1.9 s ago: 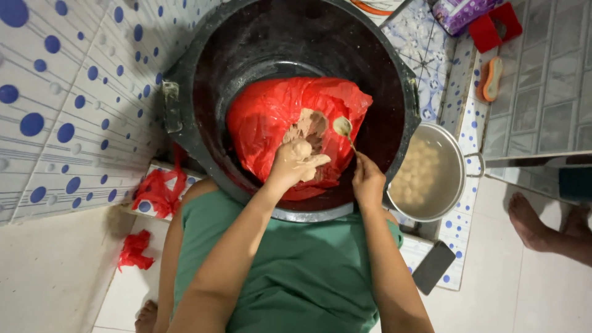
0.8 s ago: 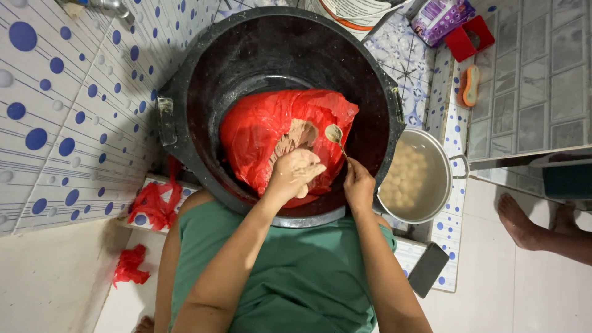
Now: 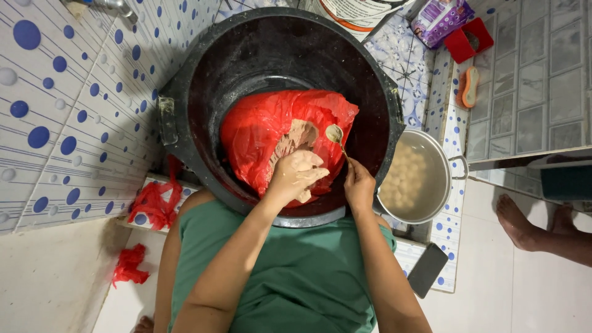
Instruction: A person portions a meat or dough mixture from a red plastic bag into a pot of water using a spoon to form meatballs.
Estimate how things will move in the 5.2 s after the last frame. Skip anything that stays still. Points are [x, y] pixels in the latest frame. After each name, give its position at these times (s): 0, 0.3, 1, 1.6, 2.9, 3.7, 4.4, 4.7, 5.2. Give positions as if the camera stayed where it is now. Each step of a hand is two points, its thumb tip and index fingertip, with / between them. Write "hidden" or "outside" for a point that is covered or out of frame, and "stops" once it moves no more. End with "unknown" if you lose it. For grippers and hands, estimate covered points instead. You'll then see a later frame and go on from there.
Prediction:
gold metal spoon: [340, 146] [341, 147] [334, 161] [319, 180] [409, 190] [318, 187] [344, 145] [344, 149] [342, 150]
beige meatball: hidden hidden hidden hidden hidden hidden [288, 155] [297, 164] [301, 167]
left hand: [326, 169]/[320, 161] [322, 172]/[313, 175] [322, 169]/[315, 167] [302, 174]/[300, 172] [292, 169]/[292, 168] [317, 164]/[315, 161] [303, 159]/[293, 163] [312, 165]/[307, 163] [320, 176]/[309, 180]
right hand: [351, 164]/[349, 158] [352, 164]/[349, 158] [355, 189]/[349, 179] [335, 202]/[329, 193] [416, 211]/[414, 207] [331, 199]/[326, 195] [354, 167]/[351, 159] stops

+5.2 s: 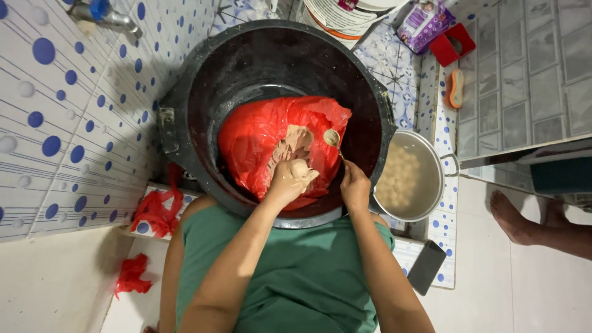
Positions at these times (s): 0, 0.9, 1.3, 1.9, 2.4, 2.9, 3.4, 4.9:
gold metal spoon: [338, 150] [339, 149] [338, 149] [340, 156] [331, 168] [317, 181] [353, 185] [327, 237]
beige meatball: [299, 167] [304, 166] [305, 168] [297, 166] [302, 171] [299, 174] [343, 171] hidden
left hand: [317, 175]/[307, 179] [328, 177]/[311, 176] [323, 176]/[318, 164] [320, 171]/[313, 168] [325, 178]/[312, 176] [305, 178]/[299, 178] [295, 177]/[295, 175] [329, 215]/[329, 205]
right hand: [348, 165]/[345, 160] [348, 166]/[346, 160] [348, 165]/[345, 160] [353, 176]/[349, 169] [354, 197]/[346, 187] [336, 204]/[330, 194] [370, 205]/[365, 207] [345, 244]/[336, 242]

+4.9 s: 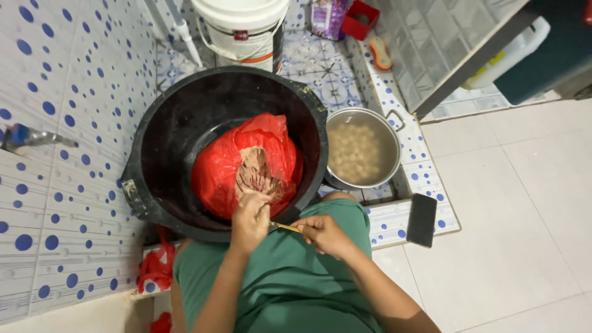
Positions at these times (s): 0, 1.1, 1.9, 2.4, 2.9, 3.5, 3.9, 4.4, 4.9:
gold metal spoon: [282, 226] [316, 170] [312, 170] [311, 172] [312, 171] [311, 172] [287, 193] [264, 207] [275, 204]
beige meatball: hidden [249, 205] [245, 195] [249, 202] [247, 202] [244, 207] [247, 208] [247, 207] [262, 197]
left hand: [273, 206]/[269, 198] [271, 204]/[260, 208] [270, 194]/[259, 199] [275, 198]/[266, 193] [259, 196]/[263, 199] [274, 204]/[263, 211] [270, 205]/[263, 196] [273, 207]/[270, 203] [264, 198]/[260, 203]
right hand: [300, 225]/[294, 227] [328, 187]/[323, 182] [323, 186]/[319, 180] [323, 187]/[318, 181] [325, 187]/[320, 182] [331, 192]/[323, 183] [314, 215]/[305, 204] [299, 226]/[287, 217] [299, 214]/[292, 212]

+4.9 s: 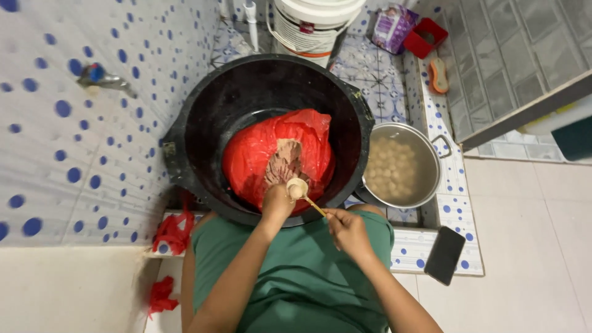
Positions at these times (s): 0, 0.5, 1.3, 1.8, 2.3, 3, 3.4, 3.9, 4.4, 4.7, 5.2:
gold metal spoon: [308, 200] [389, 177] [384, 156] [307, 206] [303, 225] [310, 221] [303, 230] [308, 216] [319, 216] [309, 223] [309, 225]
beige meatball: [296, 190] [382, 166] hidden hidden hidden hidden hidden hidden hidden hidden hidden
left hand: [294, 192]/[289, 195] [293, 188]/[289, 186] [298, 179]/[285, 183] [298, 165]/[288, 167] [285, 184]/[278, 195] [270, 187]/[283, 193] [273, 188]/[285, 192] [274, 189]/[283, 194] [273, 186]/[284, 202] [272, 188]/[273, 212] [284, 194]/[287, 222]
right hand: [329, 216]/[323, 212] [399, 190]/[397, 189] [393, 179]/[389, 175] [325, 224]/[318, 218] [317, 247]/[311, 236] [334, 251]/[326, 237] [333, 259]/[319, 246] [338, 241]/[325, 229] [339, 240]/[332, 230] [330, 246]/[322, 237] [326, 250]/[320, 237]

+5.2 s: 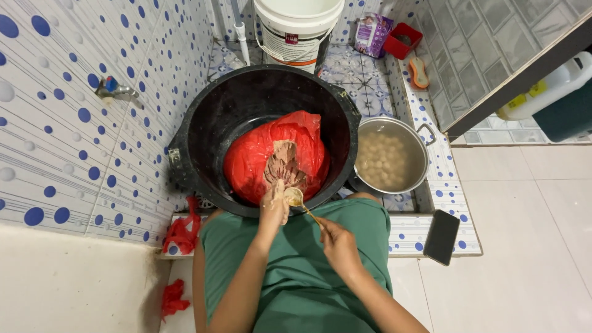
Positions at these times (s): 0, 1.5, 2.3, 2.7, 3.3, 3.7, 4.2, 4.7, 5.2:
gold metal spoon: [304, 208] [324, 184] [322, 185] [329, 189] [330, 191] [329, 192] [328, 192] [327, 193] [309, 188]
left hand: [279, 180]/[284, 205] [295, 180]/[294, 204] [296, 186]/[300, 196] [312, 201]/[301, 205] [312, 201]/[305, 194] [307, 195]/[301, 199] [312, 205]/[303, 202] [293, 185]/[300, 199] [314, 205]/[306, 200]
right hand: [322, 229]/[316, 218] [352, 213]/[345, 201] [350, 213]/[343, 201] [351, 213]/[346, 202] [346, 215]/[342, 206] [346, 214]/[342, 206] [344, 214]/[340, 206] [344, 213]/[338, 204] [333, 212]/[325, 198]

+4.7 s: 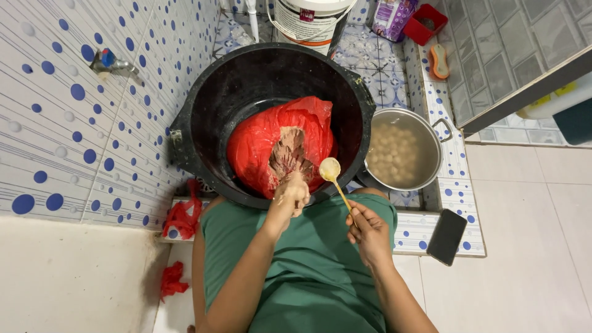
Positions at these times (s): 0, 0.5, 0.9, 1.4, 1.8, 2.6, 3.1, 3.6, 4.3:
gold metal spoon: [339, 188] [321, 183] [316, 187] [329, 185] [403, 150] [344, 143] [292, 173] [292, 164] [307, 161]
beige meatball: [295, 190] [302, 191] [294, 186] [316, 171] [397, 138] hidden hidden hidden hidden
left hand: [303, 177]/[310, 192] [324, 199]/[315, 193] [319, 192]/[311, 193] [301, 178]/[295, 178] [300, 175]/[292, 174] [276, 138]/[302, 143] [254, 134]/[287, 131] [251, 136]/[279, 134] [246, 132]/[277, 127]
right hand: [355, 210]/[348, 200] [345, 210]/[338, 195] [341, 216]/[332, 202] [351, 199]/[346, 202] [412, 164]/[408, 160] [362, 160]/[357, 158] [309, 190]/[301, 180] [311, 176]/[304, 171] [328, 171]/[322, 168]

